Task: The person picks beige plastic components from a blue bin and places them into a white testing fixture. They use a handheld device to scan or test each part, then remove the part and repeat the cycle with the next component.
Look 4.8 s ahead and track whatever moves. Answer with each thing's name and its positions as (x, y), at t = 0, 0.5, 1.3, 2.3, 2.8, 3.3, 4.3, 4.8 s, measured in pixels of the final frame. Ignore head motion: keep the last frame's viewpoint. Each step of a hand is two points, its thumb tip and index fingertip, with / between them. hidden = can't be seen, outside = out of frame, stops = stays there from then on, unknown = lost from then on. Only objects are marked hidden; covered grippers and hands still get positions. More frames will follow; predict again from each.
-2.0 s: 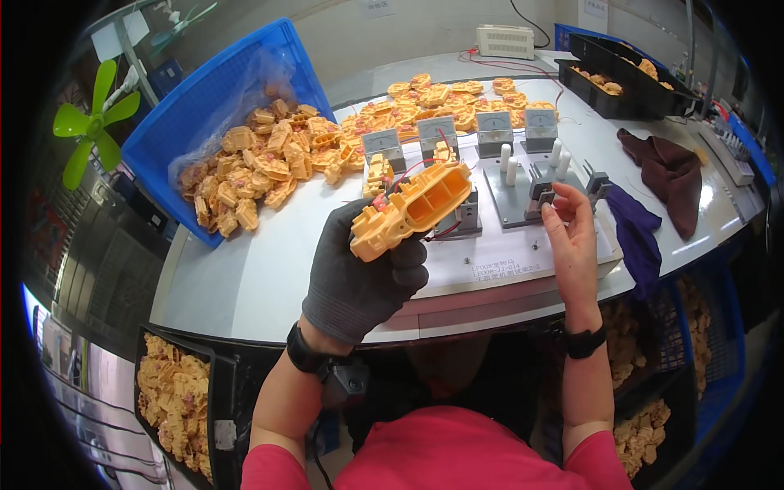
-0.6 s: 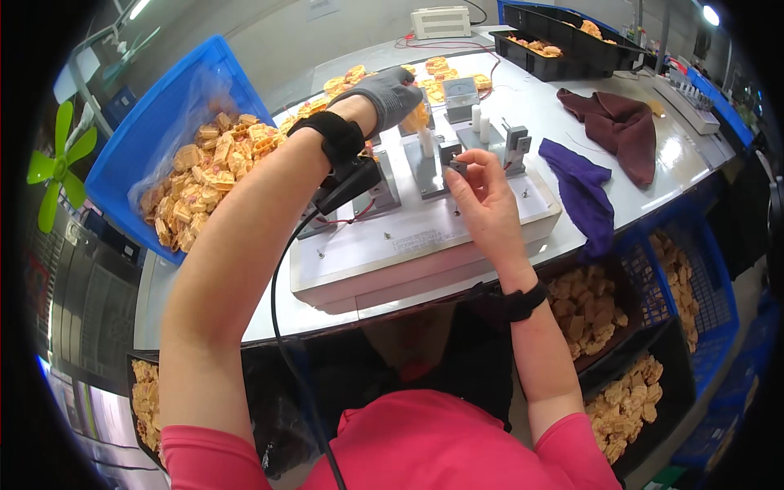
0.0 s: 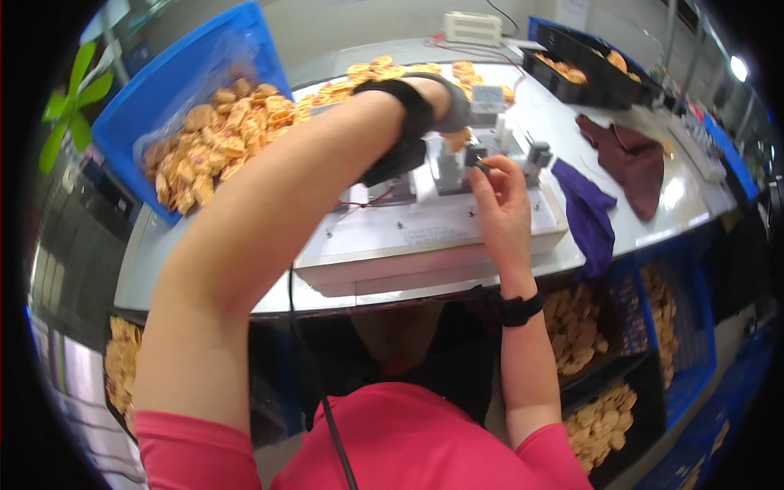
left hand: (451, 126)/(441, 122) (442, 157)/(444, 117) (288, 282)/(292, 255) (302, 277)/(302, 250) (306, 279)/(303, 249) (301, 278)/(302, 254) (295, 277)/(296, 252) (295, 276)/(296, 251)
right hand: (472, 175)/(480, 167) (493, 172)/(511, 157) (479, 219)/(484, 215) (444, 132)/(483, 123) (448, 135)/(483, 121) (482, 147)/(487, 142) (412, 232)/(415, 228) (412, 231)/(416, 227)

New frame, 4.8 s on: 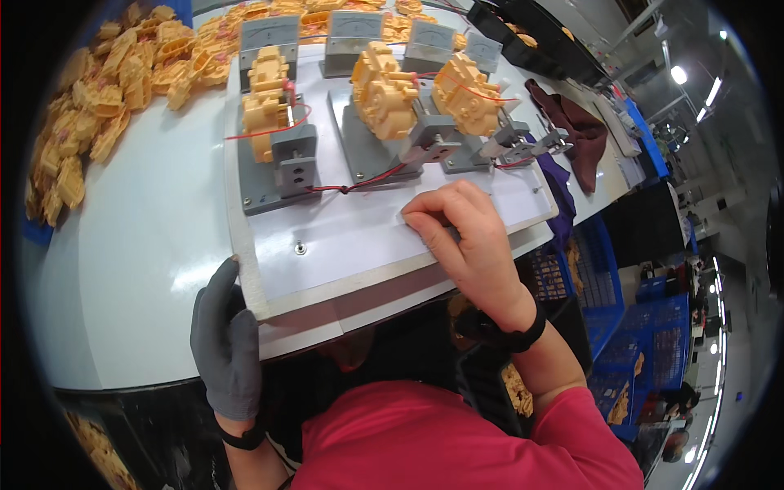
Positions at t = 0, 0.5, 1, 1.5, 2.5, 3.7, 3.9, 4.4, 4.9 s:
left hand: (238, 310)/(223, 264) (199, 292)/(193, 247) (202, 335)/(194, 266) (213, 300)/(203, 258) (237, 313)/(221, 266) (235, 313)/(221, 265) (237, 314)/(221, 266) (259, 312)/(235, 262) (267, 313)/(241, 262)
right hand: (413, 221)/(418, 215) (390, 218)/(399, 215) (375, 213)/(385, 216) (402, 218)/(406, 213) (408, 220)/(410, 214) (411, 219)/(414, 212) (408, 220)/(413, 216) (421, 221)/(422, 215) (431, 217)/(432, 211)

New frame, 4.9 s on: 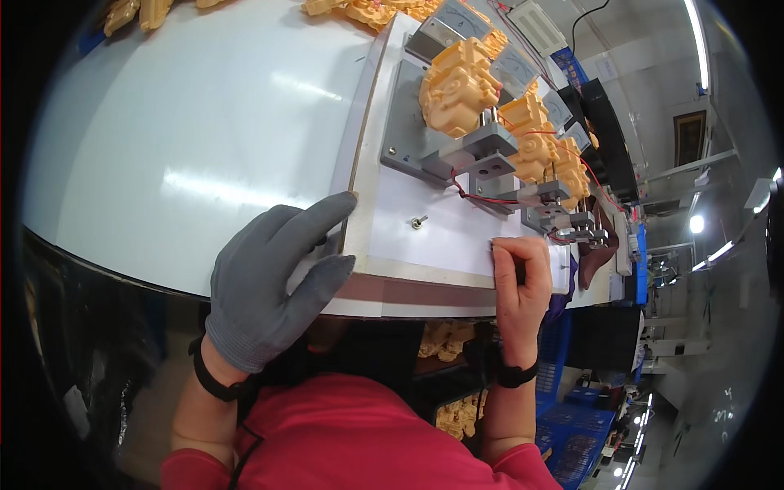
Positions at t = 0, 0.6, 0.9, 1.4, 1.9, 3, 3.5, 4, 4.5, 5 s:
right hand: (494, 251)/(499, 247) (555, 247)/(557, 229) (625, 175)/(584, 155) (613, 151)/(566, 142) (610, 151)/(562, 140) (603, 154)/(552, 148) (611, 161)/(567, 147) (576, 268)/(566, 257) (425, 241)/(432, 217) (419, 234)/(427, 223)

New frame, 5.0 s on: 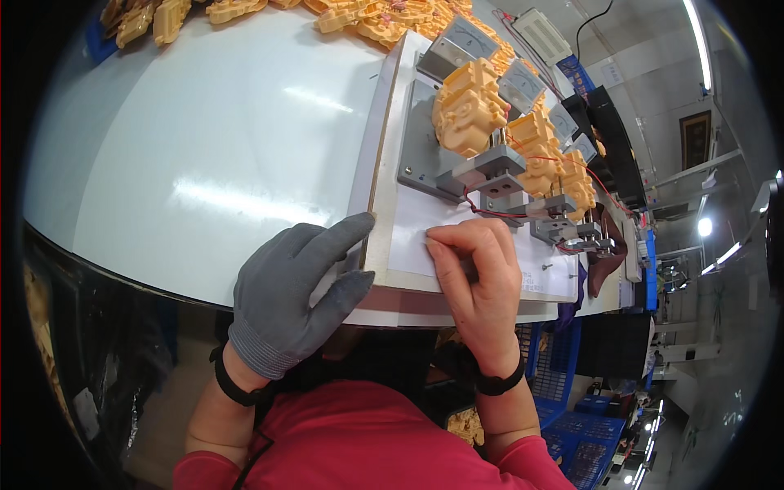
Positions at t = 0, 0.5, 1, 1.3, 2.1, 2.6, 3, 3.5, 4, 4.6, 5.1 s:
right hand: (433, 248)/(441, 238) (435, 249)/(441, 236) (436, 248)/(444, 234) (439, 246)/(443, 233) (442, 247)/(448, 234) (527, 255)/(530, 243) (482, 248)/(489, 250) (480, 245)/(495, 240) (415, 253)/(424, 239) stops

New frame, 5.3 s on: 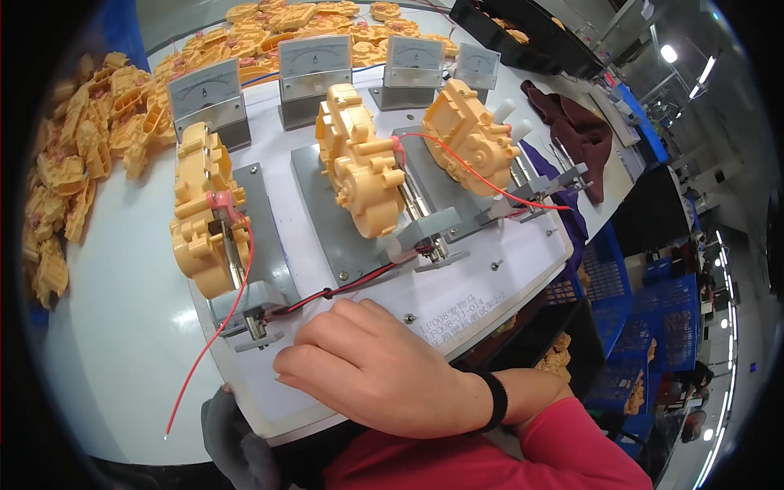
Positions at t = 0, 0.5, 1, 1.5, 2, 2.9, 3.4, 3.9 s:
left hand: (247, 424)/(222, 385) (247, 448)/(214, 393) (238, 455)/(195, 389) (232, 443)/(190, 383) (243, 439)/(203, 382) (222, 434)/(192, 380) unknown
right hand: (310, 381)/(301, 367) (320, 391)/(315, 375) (313, 401)/(307, 381) (503, 270)/(505, 253) (497, 269)/(498, 257) (307, 392)/(309, 371) (308, 397)/(312, 378) (304, 379)/(311, 366)

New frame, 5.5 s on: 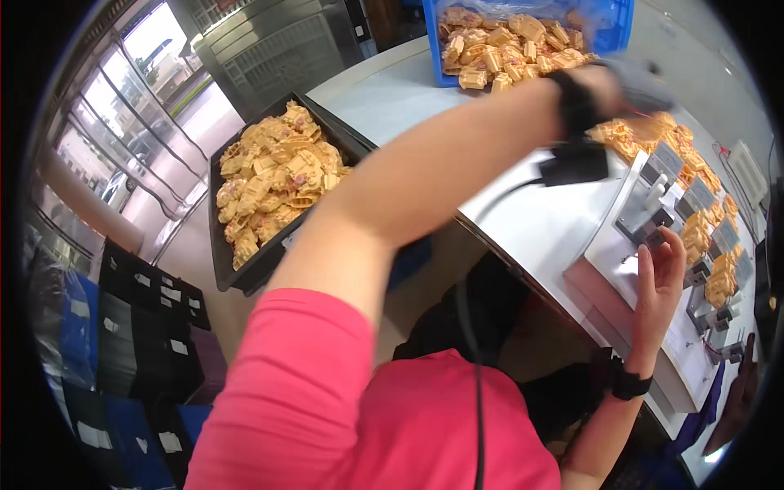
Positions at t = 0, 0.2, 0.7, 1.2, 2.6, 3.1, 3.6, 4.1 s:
beige plastic gearbox with red wire: (647, 122) (378, 93) hidden hidden hidden hidden hidden hidden
left hand: (664, 113)/(654, 98) (371, 82)/(377, 74) (257, 123)/(254, 118) (577, 239)/(594, 209) (555, 237)/(553, 214) (559, 238)/(559, 216) (551, 217)/(553, 199) (554, 216)/(556, 197)
right hand: (642, 253)/(661, 230) (635, 250)/(655, 225) (621, 252)/(653, 218) (692, 350)/(697, 342) (674, 350)/(682, 346) (675, 349)/(685, 345) (683, 334)/(690, 333) (676, 337)/(682, 339)

